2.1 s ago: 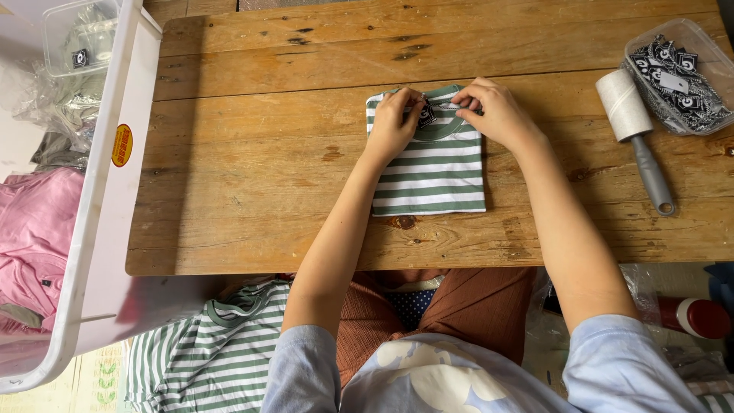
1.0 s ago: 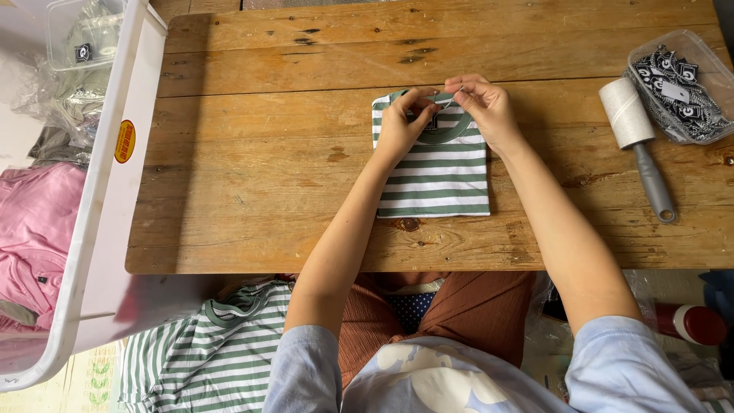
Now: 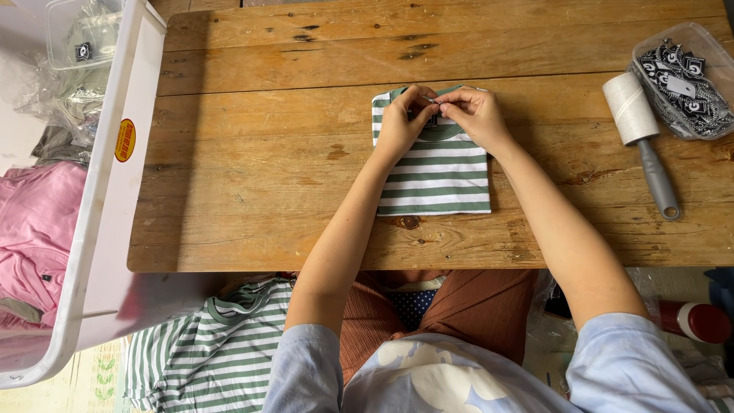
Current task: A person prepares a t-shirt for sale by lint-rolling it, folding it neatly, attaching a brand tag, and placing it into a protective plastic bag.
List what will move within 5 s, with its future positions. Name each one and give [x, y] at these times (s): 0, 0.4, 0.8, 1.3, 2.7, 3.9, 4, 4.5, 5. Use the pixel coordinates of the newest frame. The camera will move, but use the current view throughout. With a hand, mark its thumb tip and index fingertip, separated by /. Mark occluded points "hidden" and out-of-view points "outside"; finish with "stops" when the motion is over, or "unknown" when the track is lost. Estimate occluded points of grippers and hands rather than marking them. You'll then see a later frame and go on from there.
black brand tag with G logo: [431, 117] [433, 118] [432, 119] [432, 119] [430, 118] [429, 121] [429, 120] [417, 113] [415, 112]

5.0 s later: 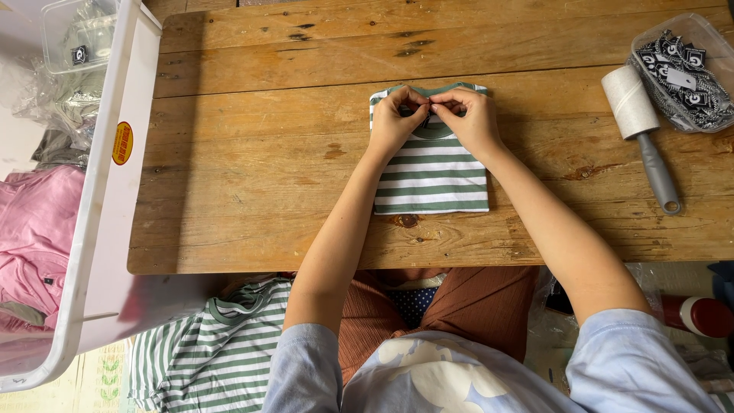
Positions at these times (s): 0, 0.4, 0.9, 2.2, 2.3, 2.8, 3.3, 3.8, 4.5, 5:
black brand tag with G logo: [411, 110] [411, 112] [420, 116] [427, 117] [427, 117] [428, 116] [426, 116] [427, 115] hidden hidden
left hand: [427, 109]/[428, 104] [430, 110]/[432, 104] [430, 111]/[432, 107] [429, 106]/[430, 103] [430, 105]/[429, 104] [430, 103]/[427, 106] [430, 105]/[429, 103] [425, 101]/[423, 101] [430, 109]/[419, 93] [411, 102]/[412, 86]
right hand: [436, 107]/[432, 100] [440, 104]/[437, 101] [438, 108]/[439, 106] [435, 111]/[436, 102] [434, 111]/[435, 101] [438, 105]/[436, 104] [441, 103]/[437, 103] [441, 104]/[440, 103] [452, 95]/[446, 91] [447, 104]/[438, 85]

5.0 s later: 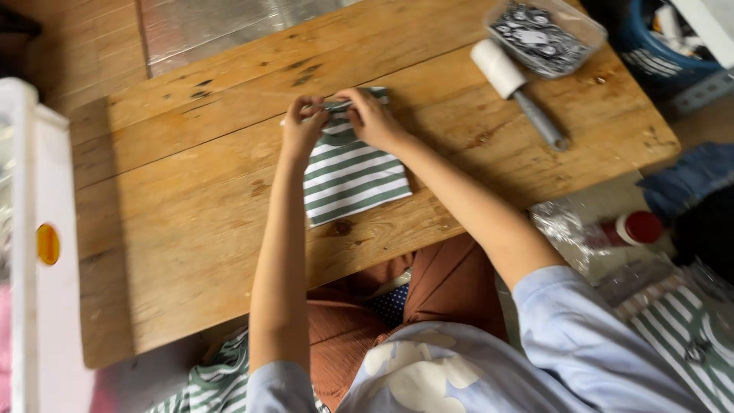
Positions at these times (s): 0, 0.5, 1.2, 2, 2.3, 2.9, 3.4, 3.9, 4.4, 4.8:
smartphone in orange case: hidden hidden [521, 229] [548, 283] [544, 293] [552, 266] [569, 262] [568, 271] stops
stack of clear plastic bags: [562, 233] [562, 233] [562, 233] [540, 232] [537, 231] [505, 250] [506, 253] [514, 249] stops
left hand: [323, 117]/[319, 103] [383, 182]/[368, 155] [335, 152]/[290, 149] [496, 254]/[496, 242] [492, 236]/[493, 235] [454, 264]/[457, 265] [453, 276]/[455, 274] [466, 278]/[429, 243] [479, 270]/[465, 258] [473, 276]/[469, 250]
right hand: [351, 111]/[336, 96] [546, 193]/[534, 189] [505, 248]/[545, 236] [518, 294]/[563, 297] [517, 304]/[559, 307] [520, 277]/[565, 285] [540, 269]/[585, 281] [479, 281]/[490, 254] [493, 267]/[490, 261] [547, 261]/[537, 249]

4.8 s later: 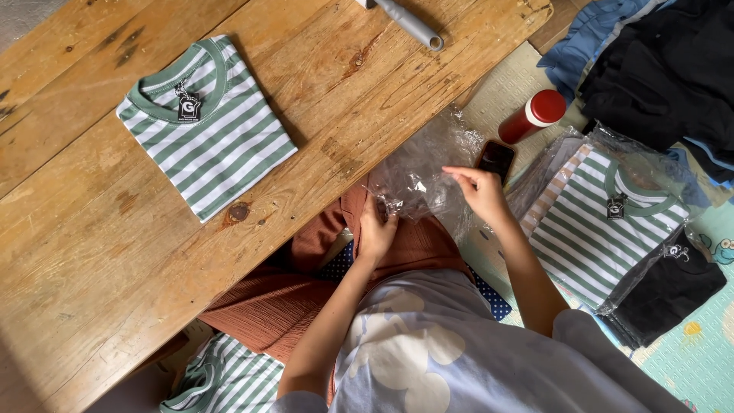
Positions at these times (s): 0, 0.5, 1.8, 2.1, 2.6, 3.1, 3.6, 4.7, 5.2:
stack of clear plastic bags: [424, 178] [422, 175] [442, 173] [436, 171] [446, 179] stops
clear plastic bag: hidden hidden [592, 89] [533, 98] [379, 122] [176, 153] [77, 157] [383, 225] [353, 240]
left hand: [394, 213]/[383, 190] [392, 214]/[386, 197] [414, 210]/[406, 185] [408, 207]/[389, 182] [339, 124]/[287, 63] [17, 188]/[9, 170] outside [427, 228]/[425, 229] [370, 214]/[365, 218]
right hand: [455, 175]/[443, 167] [416, 207]/[411, 175] [597, 12]/[590, 16] unknown

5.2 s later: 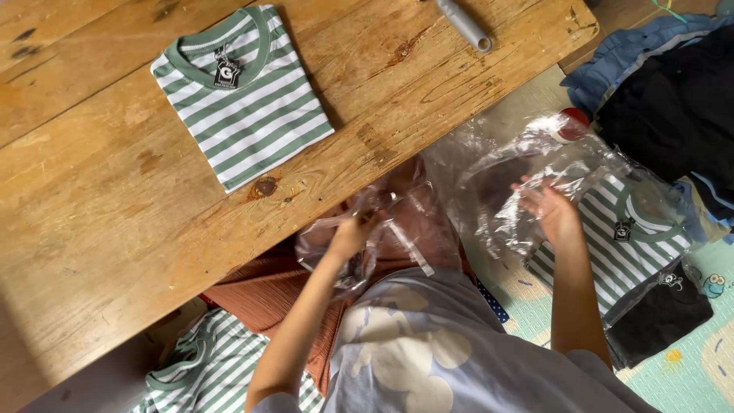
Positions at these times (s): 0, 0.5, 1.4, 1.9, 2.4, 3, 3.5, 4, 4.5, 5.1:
folded green and white striped t-shirt: [243, 99] [243, 99] [243, 99] [243, 99] [243, 99] [243, 99] [243, 99] [243, 99] [241, 114] [253, 126]
clear plastic bag: [369, 235] [348, 238] [365, 229] [338, 233] [99, 355] [67, 284] outside outside [9, 257] outside
clear plastic bag: [545, 184] [559, 180] [541, 202] hidden hidden hidden hidden hidden hidden hidden
left hand: [391, 211]/[382, 214] [362, 220]/[353, 214] [375, 208]/[374, 207] [391, 257]/[376, 253] outside/[5, 412] outside unknown
right hand: [550, 187]/[542, 184] [547, 180]/[553, 173] [586, 179]/[581, 178] [432, 245]/[421, 213] [326, 207]/[285, 133] outside unknown

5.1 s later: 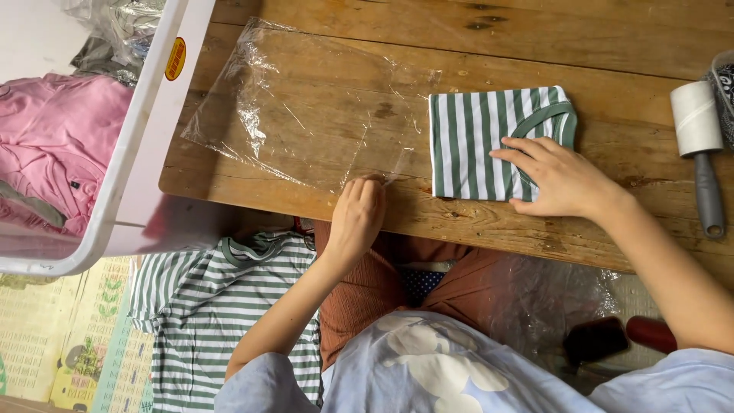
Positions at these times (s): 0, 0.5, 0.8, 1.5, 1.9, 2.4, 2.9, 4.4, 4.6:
folded green and white striped t-shirt: [500, 145] [495, 125] [496, 117] [502, 114] [547, 103] [486, 129] [499, 132] [440, 154] [412, 132]
clear plastic bag: [315, 112] [309, 109] [317, 113] [325, 103] [335, 91] [355, 94] [377, 96] [378, 110] [366, 102]
left hand: [382, 192]/[380, 183] [368, 188]/[374, 191] [381, 203]/[389, 181] [314, 148]/[305, 135] [372, 156]/[380, 146] [400, 152]/[409, 123] [419, 169]/[437, 126] [438, 198]/[465, 179] [423, 194]/[453, 174]
right hand: [514, 204]/[497, 151] [514, 138]/[502, 129] [515, 135]/[504, 115] [510, 126]/[504, 105] [584, 117]/[573, 89] [509, 156]/[508, 140] [510, 157]/[509, 146] [449, 211]/[451, 165] [436, 188]/[430, 145]

